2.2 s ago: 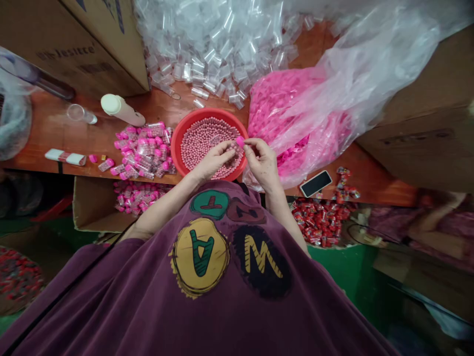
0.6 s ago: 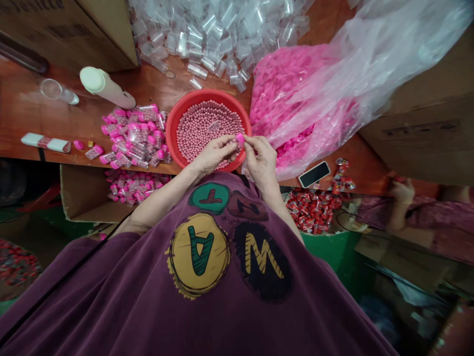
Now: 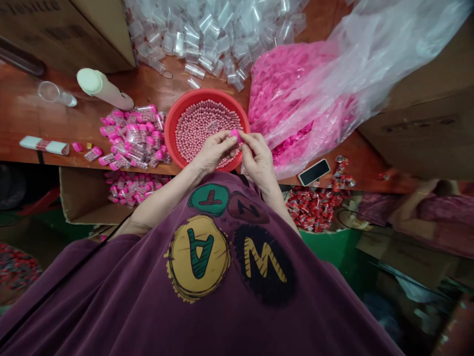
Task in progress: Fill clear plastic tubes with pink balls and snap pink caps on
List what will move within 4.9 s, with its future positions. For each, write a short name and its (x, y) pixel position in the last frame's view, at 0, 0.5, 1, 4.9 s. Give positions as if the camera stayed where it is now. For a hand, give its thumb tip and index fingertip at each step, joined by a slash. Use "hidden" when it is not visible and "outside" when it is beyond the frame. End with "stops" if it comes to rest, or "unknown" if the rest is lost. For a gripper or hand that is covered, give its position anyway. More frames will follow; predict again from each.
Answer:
clear tubes with pink balls: (230, 142) (229, 147) (225, 151) hidden
pink cap: (236, 134) (235, 139) (228, 143) hidden
left hand: (245, 132)/(238, 139) (242, 143)/(234, 147) (237, 141)/(230, 151) unknown
right hand: (242, 142)/(236, 130) (223, 156)/(231, 136) (219, 157)/(224, 141) (235, 153)/(231, 149)

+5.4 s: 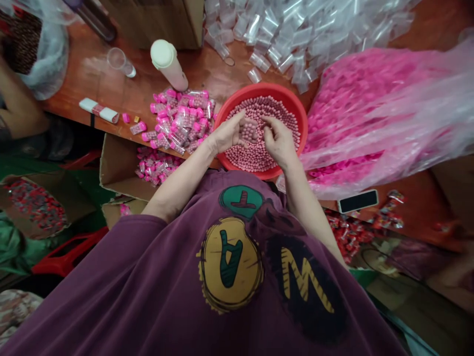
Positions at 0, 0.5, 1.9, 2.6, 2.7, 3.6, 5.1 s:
clear tubes with pink balls: (248, 129) (235, 147) (269, 142) (279, 140) (280, 141) (283, 155) (270, 156)
pink cap: hidden hidden hidden (290, 139) (291, 140) (291, 149) (272, 150)
left hand: (247, 109)/(258, 122) (243, 134)/(243, 139) (272, 135)/(279, 133) (289, 144)/(285, 137) (288, 147)/(287, 139) (305, 156)/(290, 159) (283, 150)/(277, 156)
right hand: (263, 130)/(256, 120) (259, 157)/(256, 152) (316, 177)/(316, 173) (288, 149)/(285, 139) (296, 146)/(290, 139) (298, 154)/(288, 154) (260, 160)/(266, 147)

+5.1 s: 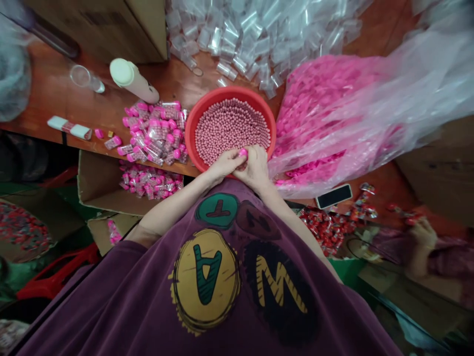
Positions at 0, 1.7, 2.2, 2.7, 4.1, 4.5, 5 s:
handful of empty clear tubes: hidden hidden (255, 41) (273, 16) (228, 148) stops
right hand: (234, 162)/(239, 149) (267, 94)/(270, 98) unknown

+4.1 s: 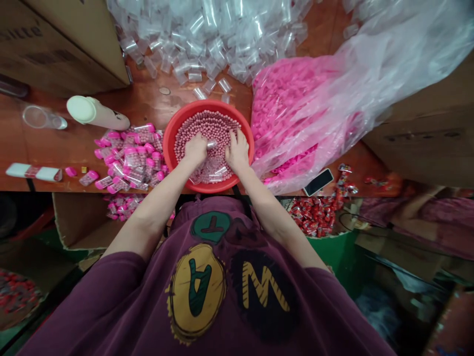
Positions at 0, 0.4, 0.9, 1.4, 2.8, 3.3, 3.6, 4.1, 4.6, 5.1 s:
clear tubes with pink balls: hidden hidden (218, 145) (217, 150) (225, 161) (237, 170) (244, 167) (244, 169) (245, 169) (230, 172)
pink caps: hidden hidden hidden hidden hidden hidden (262, 176) (274, 175) (258, 164) (240, 169)
left hand: (202, 145)/(206, 142) (208, 135)/(213, 137) (212, 149)/(217, 142) (203, 147)/(204, 140) (236, 151)/(233, 154) (246, 164)/(239, 164) (250, 165)/(245, 164) (250, 168)/(244, 166) (248, 168)/(244, 165) (237, 163)/(229, 163)
right hand: (228, 147)/(228, 132) (219, 161)/(213, 150) (221, 144)/(225, 137) (219, 147)/(222, 144) (270, 174)/(264, 170) (264, 182)/(262, 176) (268, 175)/(264, 169) (271, 171)/(274, 176) (265, 154)/(265, 150) (236, 172)/(237, 166)

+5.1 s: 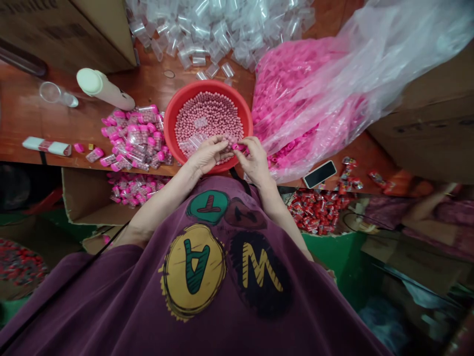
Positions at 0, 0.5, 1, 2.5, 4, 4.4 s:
pink caps: (237, 147) (244, 142) (241, 148) (234, 146) (228, 144) (227, 147)
left hand: (234, 140)/(226, 140) (241, 144)/(236, 142) (239, 146)/(237, 145) (236, 148)/(229, 145) (229, 149)/(226, 144) (229, 149)/(227, 146)
right hand: (232, 148)/(234, 146) (240, 138)/(243, 139) (240, 142)/(241, 144) (242, 142)/(245, 129) (219, 159)/(226, 139) (219, 158)/(223, 148)

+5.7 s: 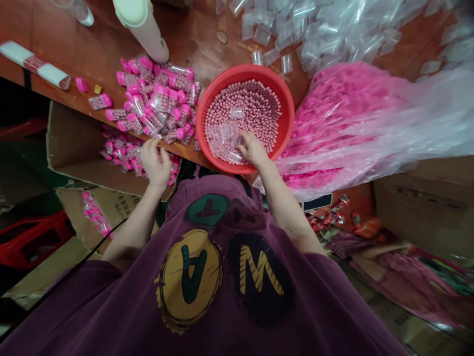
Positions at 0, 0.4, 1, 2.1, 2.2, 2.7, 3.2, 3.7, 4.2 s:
clear tubes with pink balls: hidden hidden (245, 130) (247, 138) (245, 137) (234, 139) (252, 156) (269, 162) (267, 153)
pink caps: hidden hidden hidden hidden hidden hidden hidden (294, 176) (280, 151)
left hand: (170, 147)/(165, 145) (238, 149)/(241, 148) (240, 136)/(246, 120) (247, 142)/(250, 140) (243, 142)/(248, 141) (249, 132)/(242, 135) (267, 149)/(258, 152) (275, 164)/(277, 158) (280, 155)/(277, 149)
right hand: (238, 147)/(236, 134) (255, 130)/(250, 130) (240, 127)/(249, 122) (248, 149)/(248, 142) (246, 149)/(246, 143) (262, 154)/(259, 156) (280, 169)/(280, 166) (295, 173)/(295, 171) (283, 154)/(279, 147)

